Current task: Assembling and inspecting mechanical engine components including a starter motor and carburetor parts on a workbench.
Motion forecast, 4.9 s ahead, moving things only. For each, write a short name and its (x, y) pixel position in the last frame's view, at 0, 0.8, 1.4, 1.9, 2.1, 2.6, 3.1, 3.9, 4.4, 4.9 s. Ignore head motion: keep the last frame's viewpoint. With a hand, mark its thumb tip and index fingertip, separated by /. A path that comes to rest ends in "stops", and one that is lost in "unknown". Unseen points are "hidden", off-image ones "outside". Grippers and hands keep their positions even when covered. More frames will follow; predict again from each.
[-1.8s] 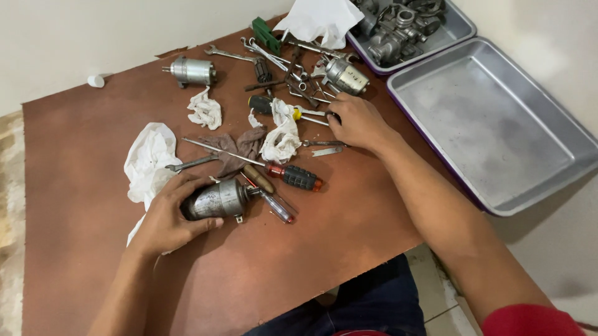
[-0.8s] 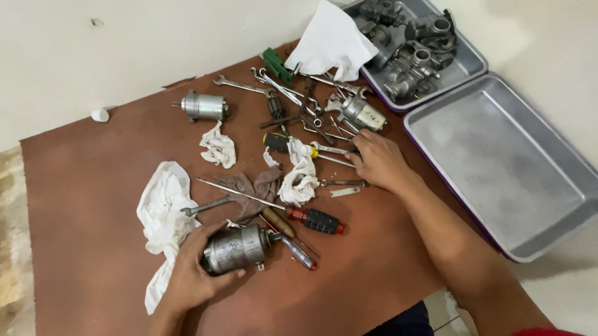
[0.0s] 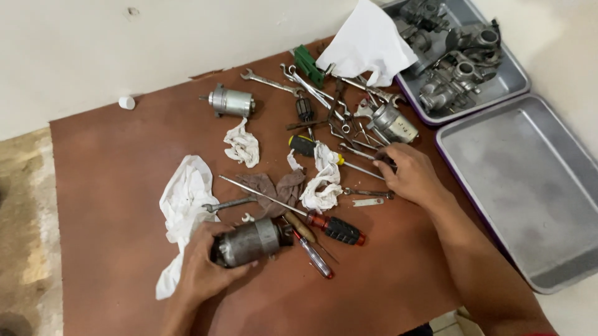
large dark gray starter motor: (250, 243) (268, 228) (278, 232) (285, 232) (288, 228) (300, 213) (296, 211) (299, 213) (305, 218) (298, 209)
silver open-end wrench: (364, 155) (366, 156) (326, 215) (304, 204) (318, 193) (336, 185) (328, 183) (344, 197) (343, 201) (331, 196)
left hand: (250, 265)/(232, 233) (255, 246)/(252, 174) (266, 243)/(267, 174) (278, 248)/(278, 167) (287, 249)/(283, 158) (299, 243)/(295, 146) (294, 240)/(297, 149) (293, 242)/(297, 154) (303, 247)/(309, 163) (316, 234)/(312, 174)
right hand: (380, 165)/(381, 159) (381, 163)/(386, 160) (334, 217)/(330, 209) (305, 209)/(308, 198) (326, 195)/(322, 186) (345, 187)/(338, 182) (337, 180)/(326, 172) (351, 203)/(351, 197) (342, 210)/(344, 197) (330, 200)/(341, 194)

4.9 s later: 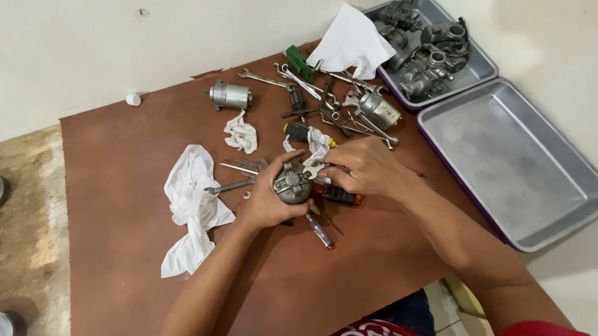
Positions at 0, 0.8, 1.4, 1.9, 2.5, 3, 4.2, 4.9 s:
silver open-end wrench: (321, 169) (318, 161) (318, 159) (316, 159) (313, 160) (322, 154) (320, 172) (320, 178)
left hand: (310, 207)/(304, 152) (313, 193)/(296, 159) (313, 193)/(295, 159) (307, 194)/(297, 160) (307, 203)/(300, 164) (307, 201)/(301, 163) (310, 196)/(298, 160) (311, 196)/(297, 160)
right hand: (321, 172)/(331, 168) (318, 169)/(332, 168) (316, 166)/(334, 164) (323, 156)/(336, 164) (311, 144)/(328, 154) (320, 166)/(336, 150) (337, 185)/(327, 163) (328, 196)/(327, 175)

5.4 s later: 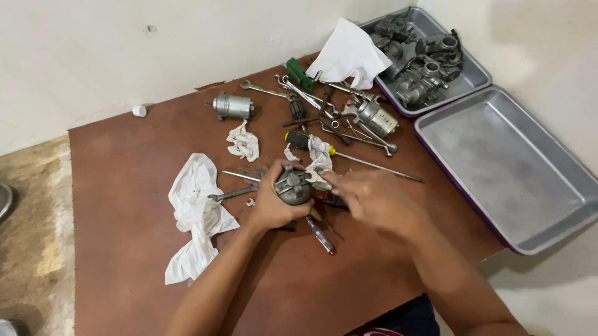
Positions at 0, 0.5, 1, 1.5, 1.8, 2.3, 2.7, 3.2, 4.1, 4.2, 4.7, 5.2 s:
silver open-end wrench: (323, 181) (327, 153) (336, 175) (341, 176) (345, 175) (340, 178) (343, 180) (347, 177) (340, 182) (346, 177) (344, 178) (341, 177)
right hand: (337, 190)/(326, 182) (331, 156)/(323, 154) (315, 180)/(317, 174) (316, 175)/(311, 170) (320, 176)/(316, 168) (318, 180)/(315, 170) (315, 181)/(314, 166) (318, 175)/(313, 166) (319, 183)/(319, 171) stops

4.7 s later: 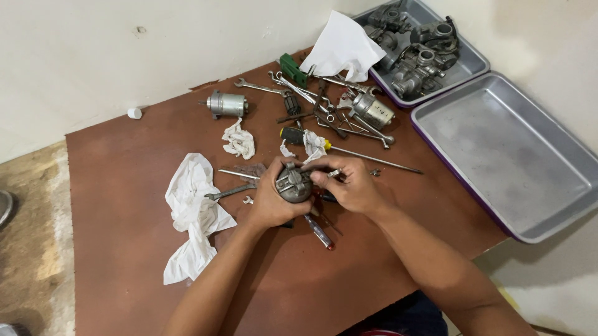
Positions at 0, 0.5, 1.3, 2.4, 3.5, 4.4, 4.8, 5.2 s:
right hand: (309, 173)/(304, 165) (310, 177)/(306, 167) (309, 178)/(305, 167) (312, 179)/(308, 167) (304, 180)/(305, 161) (298, 174)/(295, 155) stops

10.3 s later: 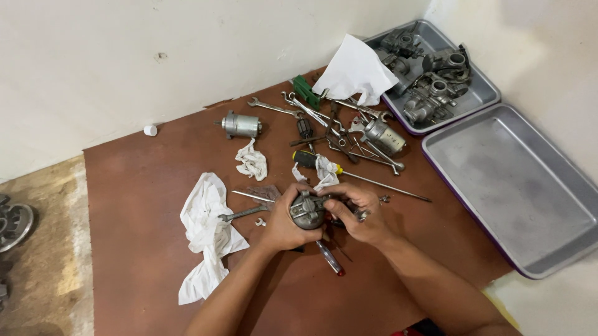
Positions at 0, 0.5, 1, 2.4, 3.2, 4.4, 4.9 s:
large dark gray starter motor: (306, 211) (308, 211) (285, 194) (217, 174) (205, 172) (255, 181) (260, 186)
silver open-end wrench: (362, 215) (363, 211) (352, 197) (324, 193) (333, 194) stops
small silver wrench: (261, 222) (261, 222) (261, 222) (261, 222) (261, 222) (283, 224) (287, 230)
left hand: (322, 230)/(316, 193) (323, 229)/(316, 193) (311, 203)/(289, 177) (239, 170)/(208, 157) (227, 166)/(194, 156) (274, 184)/(252, 163) (278, 186)/(257, 165)
right hand: (326, 200)/(319, 191) (335, 196)/(325, 180) (328, 193)/(323, 185) (330, 197)/(327, 191) (288, 222)/(284, 213) (297, 227)/(300, 225) (303, 232)/(300, 221)

